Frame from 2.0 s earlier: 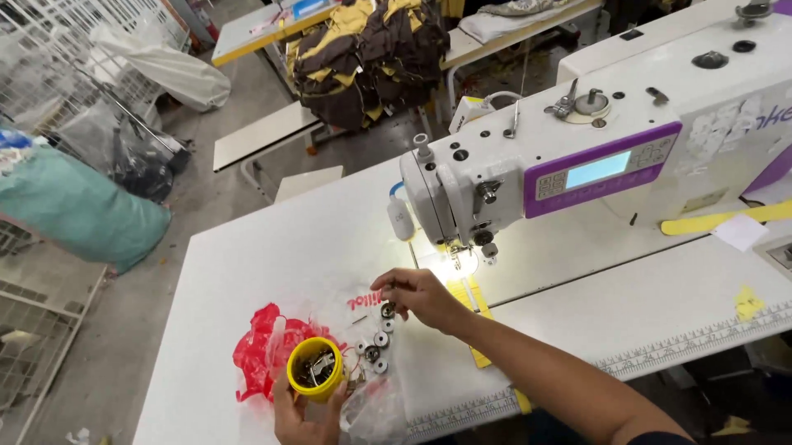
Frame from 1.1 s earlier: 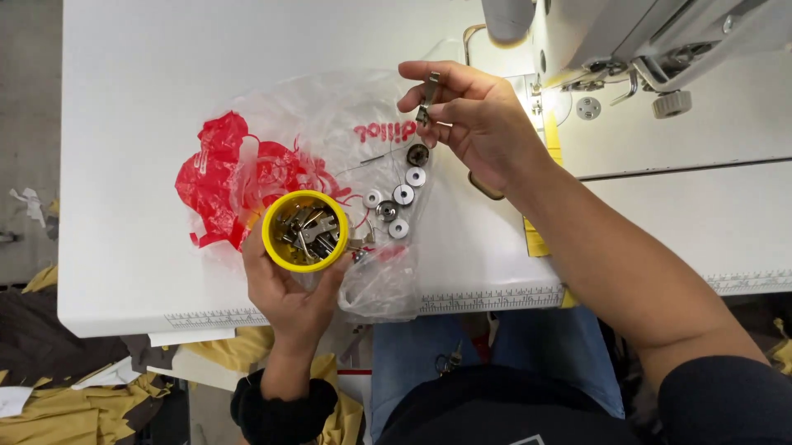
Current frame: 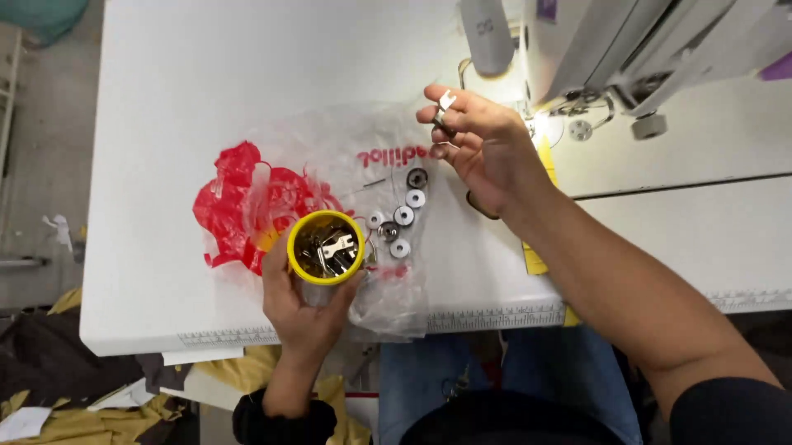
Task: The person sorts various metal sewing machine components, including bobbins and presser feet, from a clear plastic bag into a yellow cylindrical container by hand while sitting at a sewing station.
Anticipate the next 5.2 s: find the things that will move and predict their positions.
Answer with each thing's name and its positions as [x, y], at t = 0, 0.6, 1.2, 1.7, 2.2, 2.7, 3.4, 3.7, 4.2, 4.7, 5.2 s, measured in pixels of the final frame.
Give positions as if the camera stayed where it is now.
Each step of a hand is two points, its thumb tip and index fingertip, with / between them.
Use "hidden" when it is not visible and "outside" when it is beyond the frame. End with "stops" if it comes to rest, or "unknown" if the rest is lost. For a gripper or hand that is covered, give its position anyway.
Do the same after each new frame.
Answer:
yellow cylindrical container: [325, 250] [333, 238] [334, 249] [325, 255] [326, 240] [341, 225] [330, 238] [340, 244] [335, 248] [334, 248] [353, 233]
silver presser foot: [443, 112] [437, 117] [431, 145] [438, 122] [442, 100] [443, 105] [441, 106] [437, 118] [452, 111] [444, 113] [428, 114]
left hand: [362, 272]/[291, 233] [362, 267]/[305, 223] [378, 276]/[302, 234] [362, 281]/[301, 241] [358, 265]/[305, 224] [372, 254]/[320, 210] [360, 265]/[309, 222] [367, 271]/[316, 228] [367, 274]/[306, 233] [364, 274]/[312, 234] [387, 266]/[322, 217]
right hand: [446, 116]/[430, 94] [436, 118]/[424, 91] [430, 146]/[412, 122] [442, 136]/[426, 113] [446, 105]/[432, 89] [448, 106]/[436, 93] [458, 127]/[431, 92] [447, 131]/[427, 105] [462, 129]/[448, 94] [455, 135]/[437, 98] [458, 137]/[431, 101]

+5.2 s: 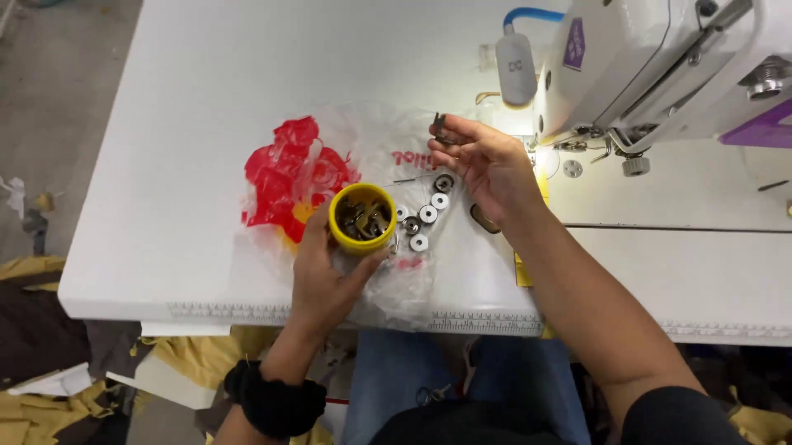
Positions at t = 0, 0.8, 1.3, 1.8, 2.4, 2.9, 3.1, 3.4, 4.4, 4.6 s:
yellow cylindrical container: [363, 219] [365, 220] [354, 224] [317, 213] [330, 216] [335, 217] [353, 223] [362, 231] [325, 210] [302, 177]
silver presser foot: [442, 130] [435, 131] [361, 202] hidden hidden hidden hidden hidden hidden hidden
dark metal presser foot: hidden hidden hidden [366, 258] [397, 219] [422, 187] [429, 189] [405, 217] hidden hidden
left hand: [390, 253]/[336, 201] [386, 254]/[337, 200] [382, 250]/[321, 199] [351, 243]/[293, 200] [362, 248]/[301, 203] [366, 248]/[302, 204] [376, 254]/[318, 207] [381, 259]/[326, 209] [356, 242]/[302, 194] [340, 215]/[280, 163]
right hand: [465, 153]/[444, 120] [459, 159]/[436, 116] [371, 211]/[359, 190] [418, 129]/[408, 135] [390, 250]/[387, 233] [438, 188]/[426, 192] [447, 187]/[429, 194] [411, 226]/[411, 215] [397, 170]/[404, 172] [404, 173]/[406, 175]

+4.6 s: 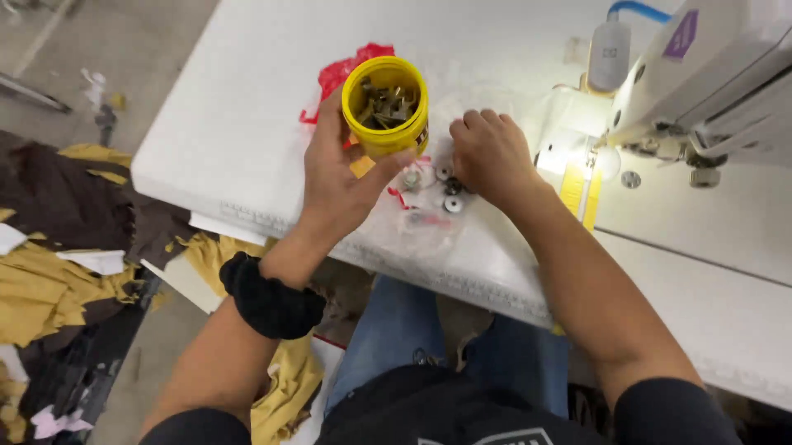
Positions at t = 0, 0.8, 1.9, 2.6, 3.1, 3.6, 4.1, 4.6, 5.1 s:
yellow cylindrical container: [386, 106] [399, 125] [451, 146] [458, 169] [456, 174] [461, 187] [462, 174] [462, 173] [430, 163]
left hand: [411, 151]/[369, 88] [418, 173]/[376, 91] [457, 179]/[432, 125] [465, 201]/[441, 134] [464, 202]/[437, 137] [471, 211]/[445, 155] [464, 197]/[441, 145] [467, 196]/[441, 143] [454, 191]/[400, 142]
right hand: [466, 144]/[466, 147] [480, 117]/[473, 105] [509, 134]/[510, 132] [485, 147]/[487, 149] [515, 141]/[503, 136] [530, 141]/[515, 138] [448, 182]/[472, 166] [474, 197]/[465, 180] [549, 129]/[533, 119]

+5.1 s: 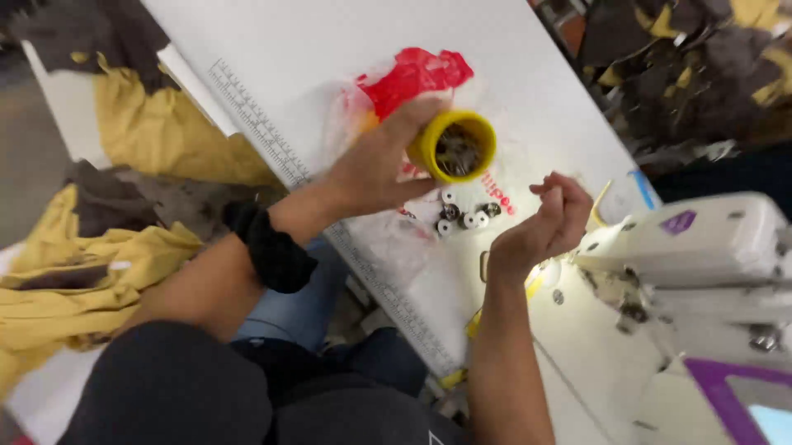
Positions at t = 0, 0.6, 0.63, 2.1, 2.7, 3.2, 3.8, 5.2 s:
yellow cylindrical container: [454, 146] [435, 160] [433, 158] [430, 199] [433, 186] [465, 220] [440, 229] [506, 177]
left hand: [451, 185]/[448, 108] [432, 198]/[431, 127] [429, 199]/[429, 128] [415, 226]/[430, 162] [416, 219]/[433, 146] [430, 249]/[460, 164] [423, 253]/[448, 179] [481, 152]/[495, 132]
right hand: [558, 191]/[550, 176] [508, 193]/[498, 191] [499, 197]/[490, 198] [411, 210]/[420, 199] [472, 205]/[489, 180] [443, 250]/[476, 181] [396, 259]/[441, 233] [466, 168]/[550, 167]

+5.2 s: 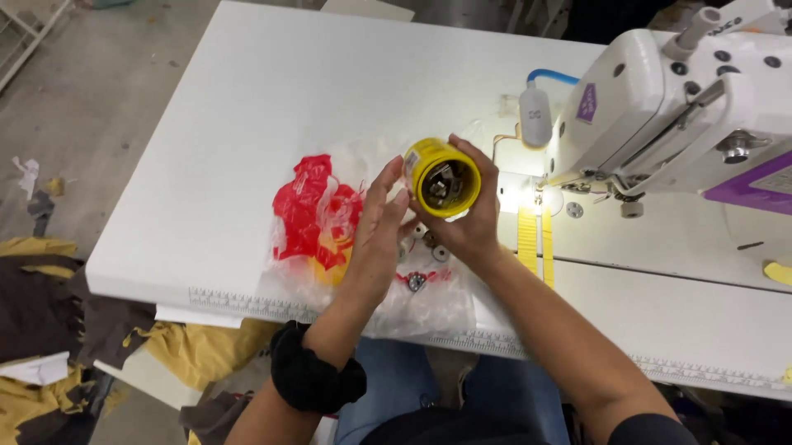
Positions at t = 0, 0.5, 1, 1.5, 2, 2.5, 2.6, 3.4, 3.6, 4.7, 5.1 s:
yellow cylindrical container: [442, 178] [416, 179] [414, 192] [414, 191] [417, 191] [422, 191] [421, 191] [420, 199] [420, 197] [412, 171] [418, 168]
left hand: [403, 191]/[404, 156] [394, 148]/[405, 134] [401, 156]/[412, 144] [402, 158]/[415, 146] [408, 156]/[420, 149] [420, 157]/[429, 151] [418, 157]/[427, 152] [415, 163]/[423, 155] [414, 162]/[423, 154] [389, 256]/[397, 232] [403, 281]/[407, 260]
right hand: [409, 199]/[463, 143] [416, 216]/[422, 170] [408, 215]/[407, 191] [416, 205]/[410, 190] [420, 205]/[416, 191] [431, 204]/[439, 188] [431, 204]/[439, 188] [436, 206]/[442, 189] [433, 207]/[442, 189] [395, 206]/[417, 145] [394, 193]/[424, 144]

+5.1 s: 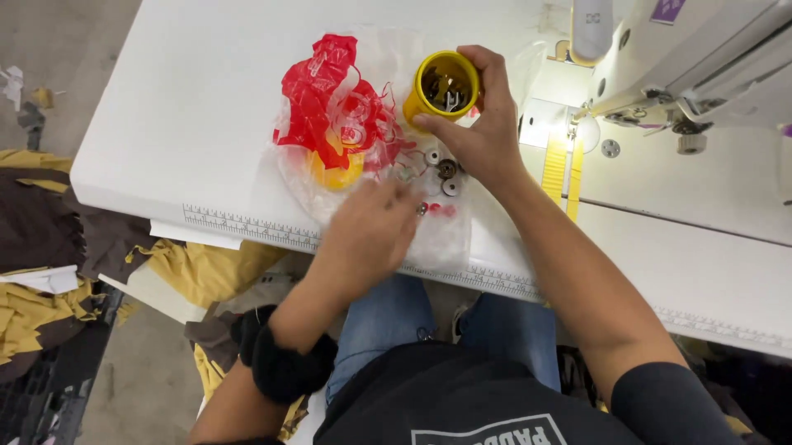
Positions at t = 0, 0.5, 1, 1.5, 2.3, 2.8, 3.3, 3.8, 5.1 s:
dark perforated bobbin: hidden [498, 136] [498, 136] [498, 136] [498, 136] [498, 136] hidden hidden [490, 91]
silver bobbin: hidden [490, 150] [490, 150] hidden hidden hidden hidden hidden [470, 105]
shiny metal bobbin case: [447, 168] [447, 168] [447, 168] [447, 168] [447, 168] [447, 168] [447, 168] hidden [434, 102]
left hand: [418, 217]/[423, 196] [380, 195]/[398, 179] [422, 183]/[440, 159] [400, 178]/[406, 166] [346, 182]/[359, 165] [400, 185]/[407, 165] [447, 182]/[459, 167] [443, 184]/[446, 174] [433, 112]/[444, 85]
right hand: [415, 116]/[456, 56] [458, 94]/[485, 36] [497, 163]/[493, 157] [492, 155]/[491, 150] [431, 159]/[420, 146] [431, 167]/[409, 150] [500, 153]/[491, 142] [475, 163]/[466, 152] [471, 111]/[469, 79]

